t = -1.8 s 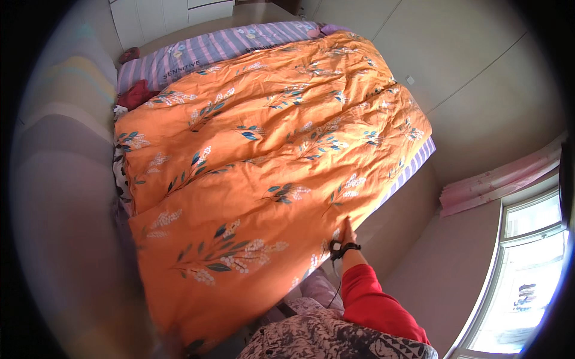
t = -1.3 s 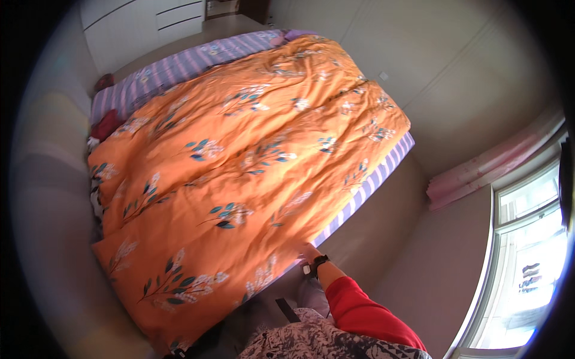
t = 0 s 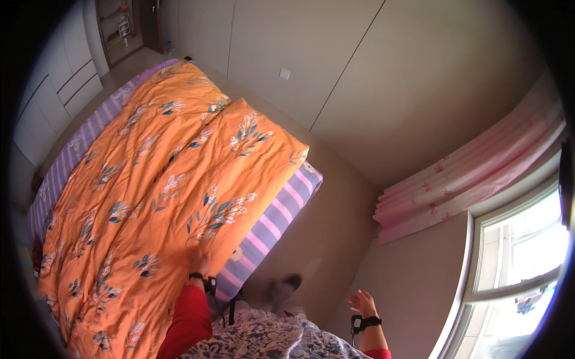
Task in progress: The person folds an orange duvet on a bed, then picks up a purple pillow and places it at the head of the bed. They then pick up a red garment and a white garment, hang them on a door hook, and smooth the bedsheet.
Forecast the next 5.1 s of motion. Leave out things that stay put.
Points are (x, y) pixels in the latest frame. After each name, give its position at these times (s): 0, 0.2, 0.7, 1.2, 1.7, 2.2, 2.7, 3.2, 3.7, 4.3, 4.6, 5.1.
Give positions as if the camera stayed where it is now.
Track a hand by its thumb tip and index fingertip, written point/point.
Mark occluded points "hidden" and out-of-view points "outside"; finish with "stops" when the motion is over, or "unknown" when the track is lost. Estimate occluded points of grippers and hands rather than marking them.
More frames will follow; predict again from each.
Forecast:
orange floral duvet: (148, 193) (148, 193) (148, 193) (148, 193) (166, 179) (152, 164) (146, 177) (175, 157) (202, 175) (212, 151) (216, 142) (205, 172)
left hand: (211, 256)/(201, 247) (244, 216)/(237, 206) (294, 179)/(285, 161) (294, 162)/(291, 155) (297, 173)/(294, 172) (257, 140)/(246, 143) (251, 125)/(245, 129) (257, 130)/(255, 138) (267, 146)/(263, 153) (279, 131)/(275, 137) (276, 116)/(266, 121) (296, 165)/(296, 170)
right hand: (358, 291)/(355, 291) (384, 274)/(381, 275) (379, 173)/(376, 175) (366, 126)/(364, 129) (275, 84)/(273, 86) (194, 79)/(197, 79) (175, 82)/(179, 88) (177, 113)/(177, 112) (250, 109)/(249, 117) (246, 116)/(227, 119) (239, 124)/(227, 126) (228, 98)/(224, 106)

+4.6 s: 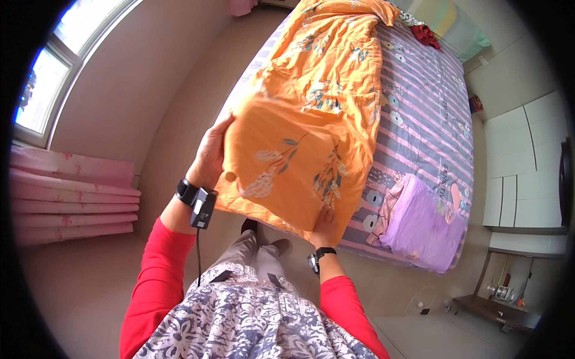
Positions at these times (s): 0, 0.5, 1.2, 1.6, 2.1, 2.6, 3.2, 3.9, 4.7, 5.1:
orange floral duvet: (310, 112) (312, 117) (315, 113) (333, 100) (371, 114) (371, 114) (371, 114) (346, 9) outside outside
left hand: (233, 113)/(248, 112) (214, 176)/(214, 173) (216, 188)/(213, 187) (178, 180)/(178, 184) (162, 90)/(163, 92) (163, 43)/(164, 44) outside outside outside outside
right hand: (308, 220)/(322, 206) (344, 253)/(342, 236) (306, 229)/(309, 220) (220, 178)/(241, 168) (227, 182)/(239, 185) (268, 39)/(269, 44) (316, 21)/(313, 25) (352, 1)/(352, 12) outside outside

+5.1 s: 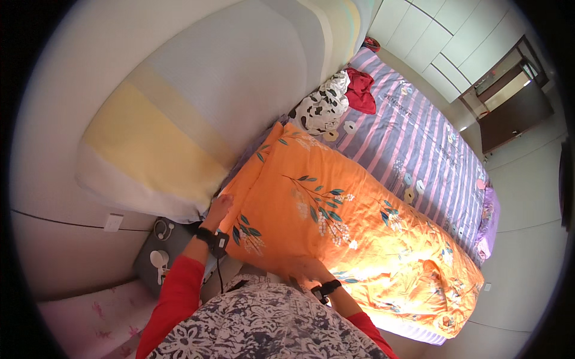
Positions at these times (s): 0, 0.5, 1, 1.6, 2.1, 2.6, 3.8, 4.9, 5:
orange floral duvet: (341, 229) (349, 224) (349, 227) (365, 244) (356, 240) (333, 226) (402, 276) (415, 280) (421, 282)
left hand: (231, 197)/(232, 197) (283, 157)/(282, 152) (273, 135)/(269, 131) (211, 171)/(210, 170) (203, 187)/(202, 187) (205, 202)/(201, 198) (323, 226)/(318, 220) (353, 262)/(362, 246) (355, 262)/(363, 247)
right hand: (293, 266)/(290, 256) (344, 284)/(339, 293) (323, 279)/(320, 280) (364, 277)/(367, 277) (339, 292)/(335, 292) (353, 307)/(369, 313) (342, 304)/(341, 295) (384, 287)/(389, 283) (394, 284)/(395, 281)

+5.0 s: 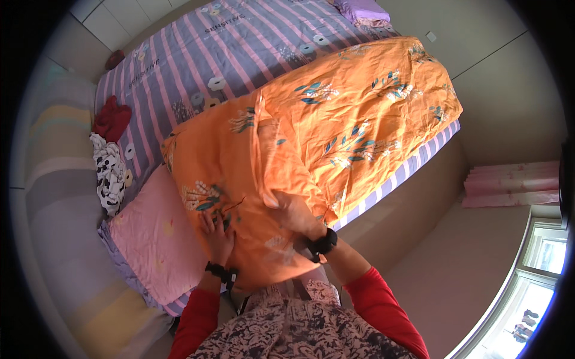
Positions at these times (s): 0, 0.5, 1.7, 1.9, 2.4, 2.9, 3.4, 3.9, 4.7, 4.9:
orange floral duvet: (305, 157) (314, 139) (339, 131) (360, 118) (387, 105) (391, 94) (412, 88) (427, 85) (405, 77) (408, 79)
left hand: (231, 227)/(217, 211) (234, 224)/(223, 208) (275, 202)/(264, 184) (319, 189)/(310, 168) (412, 162)/(411, 156) (409, 134)/(401, 119) (417, 127)/(408, 114) (455, 90)/(445, 83) (455, 69)/(445, 71) (459, 92)/(451, 96)
right hand: (272, 206)/(273, 198) (294, 191)/(296, 182) (356, 185)/(354, 181) (391, 167)/(393, 173) (451, 152)/(446, 156) (454, 115)/(449, 121) (467, 96)/(464, 95) (462, 83)/(456, 79) (415, 48)/(415, 45) (418, 57)/(417, 53)

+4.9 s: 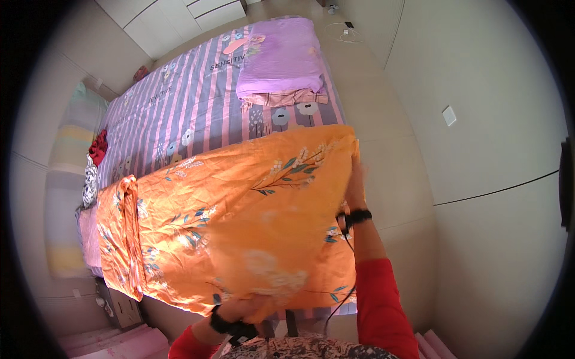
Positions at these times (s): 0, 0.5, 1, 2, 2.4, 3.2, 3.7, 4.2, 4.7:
orange floral duvet: (238, 220) (222, 240) (232, 238) (158, 242) (146, 235) (142, 236) (123, 241) (135, 233) (147, 233)
left hand: (256, 295)/(273, 285) (328, 315)/(336, 294) (272, 307)/(267, 286) (200, 288)/(193, 275) (178, 298)/(178, 289) (124, 284)/(127, 277) (115, 278)/(118, 274) (119, 282)/(124, 277) (116, 280)/(116, 281)
right hand: (348, 167)/(353, 158) (371, 273)/(366, 272) (373, 269)/(382, 262) (250, 264)/(258, 249) (167, 285)/(169, 272) (141, 251)/(149, 240) (106, 232)/(109, 230) (140, 247)/(143, 247) (137, 270)/(143, 270)

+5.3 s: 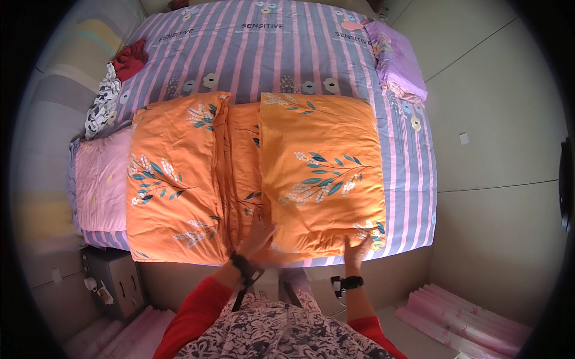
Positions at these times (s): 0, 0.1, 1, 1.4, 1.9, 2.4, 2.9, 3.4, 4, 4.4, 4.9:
orange floral duvet: (256, 180) (259, 179) (251, 180) (245, 182) (242, 179) (234, 181) (167, 168) (155, 168) (172, 172) (197, 178) (228, 171)
left hand: (273, 226)/(259, 208) (285, 218)/(269, 205) (260, 203)/(255, 199) (241, 221)/(220, 206) (226, 225)/(220, 207) (246, 225)/(239, 209) (183, 252)/(182, 243) (131, 215)/(126, 203) (135, 208)/(141, 204) (206, 260)/(210, 250) (180, 186)/(172, 173)
right hand: (345, 237)/(364, 233) (365, 237)/(384, 238) (352, 240)/(352, 242) (354, 239)/(352, 244) (356, 236)/(350, 241) (364, 231)/(356, 220) (155, 264)/(151, 251) (155, 250)/(152, 238) (211, 188)/(215, 185) (248, 124)/(262, 105) (263, 230)/(276, 199)

